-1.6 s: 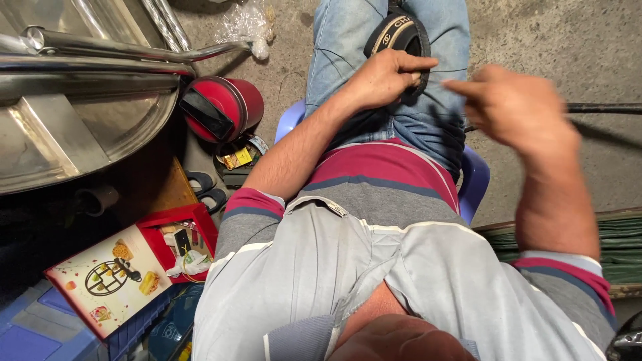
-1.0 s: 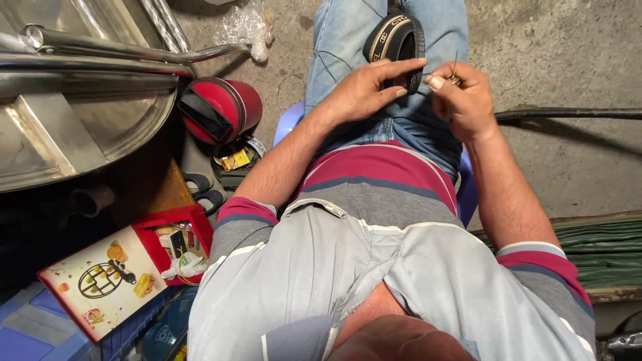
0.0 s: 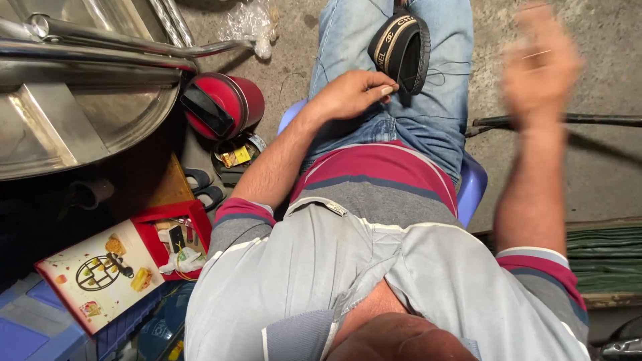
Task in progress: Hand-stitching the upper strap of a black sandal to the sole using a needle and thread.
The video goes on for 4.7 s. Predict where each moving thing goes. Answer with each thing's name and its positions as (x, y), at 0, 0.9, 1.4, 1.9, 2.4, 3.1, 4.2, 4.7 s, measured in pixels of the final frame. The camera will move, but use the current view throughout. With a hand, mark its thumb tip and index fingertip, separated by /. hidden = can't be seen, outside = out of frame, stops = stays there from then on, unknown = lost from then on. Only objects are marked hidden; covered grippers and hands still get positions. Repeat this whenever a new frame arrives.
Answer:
brass-handled stitching awl needle: (535, 56) (458, 83) (429, 77) (428, 76) (429, 83) (428, 79) (468, 74) (431, 84)
thin black thread: (444, 76) (430, 83) (407, 77) (419, 82) (423, 89) (410, 89) (433, 78) (407, 86)
left hand: (388, 89)/(398, 89) (412, 81)/(419, 60) (324, 21)/outside (417, 87)/(415, 81) (422, 93)/(423, 90) (392, 96)/(397, 97) (412, 84)/(434, 63) (404, 79)/(412, 59)
right hand: (524, 43)/(520, 15) (438, 85)/(441, 88) (452, 90)/(434, 77) (452, 84)/(432, 75) (445, 92)/(433, 80) (445, 86)/(432, 79) (439, 81)/(442, 81) (414, 82)/(418, 76)

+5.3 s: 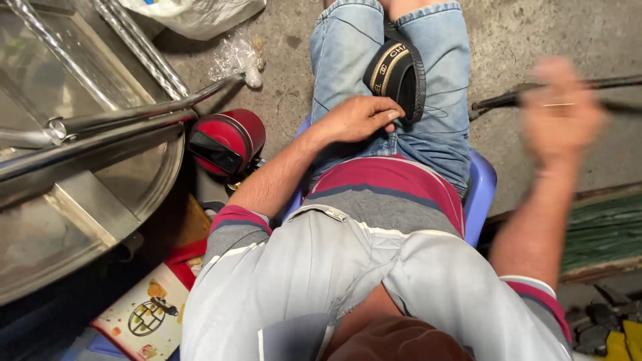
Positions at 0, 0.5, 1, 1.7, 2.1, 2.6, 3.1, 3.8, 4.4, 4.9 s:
brass-handled stitching awl needle: (557, 105) (463, 102) (453, 99) (450, 96) (437, 97) (421, 99) (425, 98) (424, 97) (454, 95) (473, 93)
thin black thread: (441, 112) (434, 104) (425, 104) (426, 100) (438, 90) (417, 106) (421, 104) (414, 111) (439, 96) (436, 91)
left hand: (395, 115)/(404, 116) (398, 135)/(412, 142) (406, 111)/(415, 94) (413, 115)/(409, 77) (313, 51)/(310, 42) (416, 111)/(410, 100) (420, 108)/(421, 104) (403, 112)/(407, 112) (413, 98)/(435, 79) (406, 108)/(429, 83)
right hand: (563, 96)/(563, 70) (444, 104)/(445, 102) (432, 106)/(431, 104) (432, 99)/(433, 98) (463, 95)/(452, 80) (443, 108)/(425, 96) (435, 107)/(427, 95) (440, 105)/(428, 94) (470, 119)/(448, 96) (449, 91)/(449, 91)

